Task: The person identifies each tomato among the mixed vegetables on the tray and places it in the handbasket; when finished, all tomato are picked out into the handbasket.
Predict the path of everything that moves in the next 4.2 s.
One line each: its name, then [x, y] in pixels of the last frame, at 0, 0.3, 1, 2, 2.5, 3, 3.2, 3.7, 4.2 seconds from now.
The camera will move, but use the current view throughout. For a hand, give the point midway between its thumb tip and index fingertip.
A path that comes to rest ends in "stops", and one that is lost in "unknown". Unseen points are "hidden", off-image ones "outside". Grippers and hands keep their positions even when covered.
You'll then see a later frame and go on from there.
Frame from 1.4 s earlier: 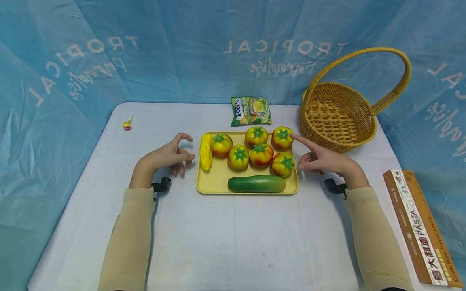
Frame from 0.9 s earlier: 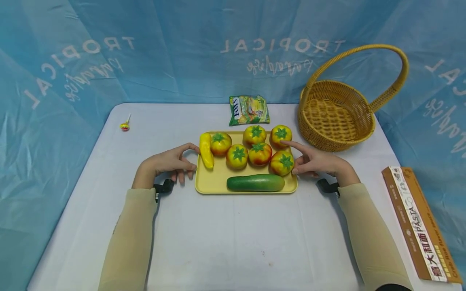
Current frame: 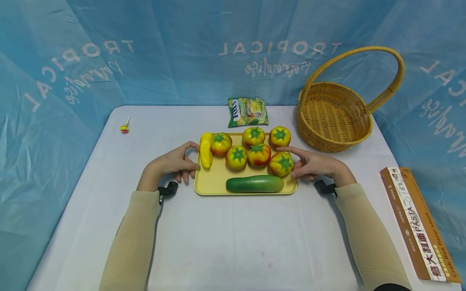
yellow-red tomato: [281, 164] [281, 164] [280, 163] [292, 145] [320, 117] [332, 107] [330, 107] [327, 111] [330, 124]
right hand: [278, 162] [277, 162] [276, 161] [288, 142] [316, 115] [326, 105] stops

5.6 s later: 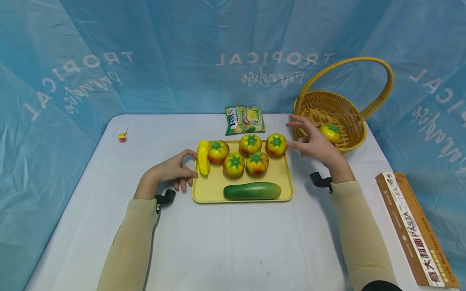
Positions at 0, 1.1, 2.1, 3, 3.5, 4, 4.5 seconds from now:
yellow-red tomato: [276, 145] [276, 145] [276, 145] [275, 144] [277, 139] [291, 129] [313, 120]
right hand: [283, 129] [273, 142] [272, 143] [272, 142] [275, 138] [287, 128] [308, 119]

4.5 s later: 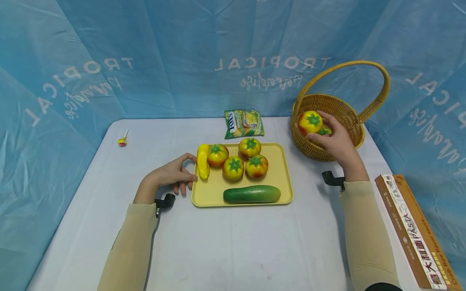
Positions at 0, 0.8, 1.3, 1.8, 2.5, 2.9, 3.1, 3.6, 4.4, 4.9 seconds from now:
right hand: [306, 122] [310, 122] [310, 122] [311, 122] [299, 121] [274, 137] [267, 144] [259, 156] [255, 161] [254, 162]

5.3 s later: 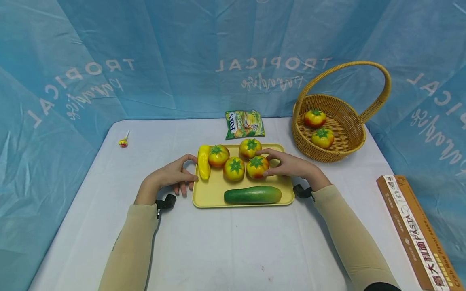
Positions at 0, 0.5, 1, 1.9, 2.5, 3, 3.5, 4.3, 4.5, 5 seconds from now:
yellow-red tomato: [257, 167] [257, 167] [258, 163] [283, 140] [310, 123] [314, 122] [315, 122] [305, 125] stops
right hand: [254, 164] [255, 164] [256, 160] [282, 138] [308, 121] [313, 121] [313, 122] [315, 122] [315, 122] [307, 118]

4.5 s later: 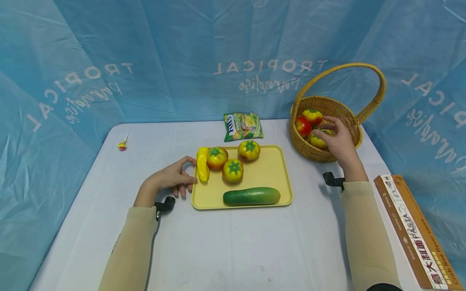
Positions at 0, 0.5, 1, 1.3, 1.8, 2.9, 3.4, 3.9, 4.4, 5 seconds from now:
yellow-red tomato: [249, 151] [249, 151] [249, 151] [249, 151] [249, 151] [248, 151] [248, 150] [248, 150] [248, 150] [262, 142]
right hand: [313, 123] [304, 120] [278, 128] [263, 132] [252, 141] [246, 147] [246, 147] [246, 148] [246, 147] [260, 139]

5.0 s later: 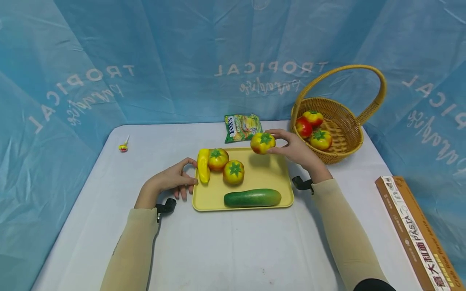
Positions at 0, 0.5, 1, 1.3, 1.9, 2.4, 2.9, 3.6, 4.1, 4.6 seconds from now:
yellow-red tomato: [263, 143] [295, 126] [316, 122] [323, 123] [324, 124] [311, 136] stops
right hand: [261, 141] [293, 125] [314, 121] [321, 121] [322, 124] [322, 124] [322, 119] [275, 129] [247, 151] [237, 159]

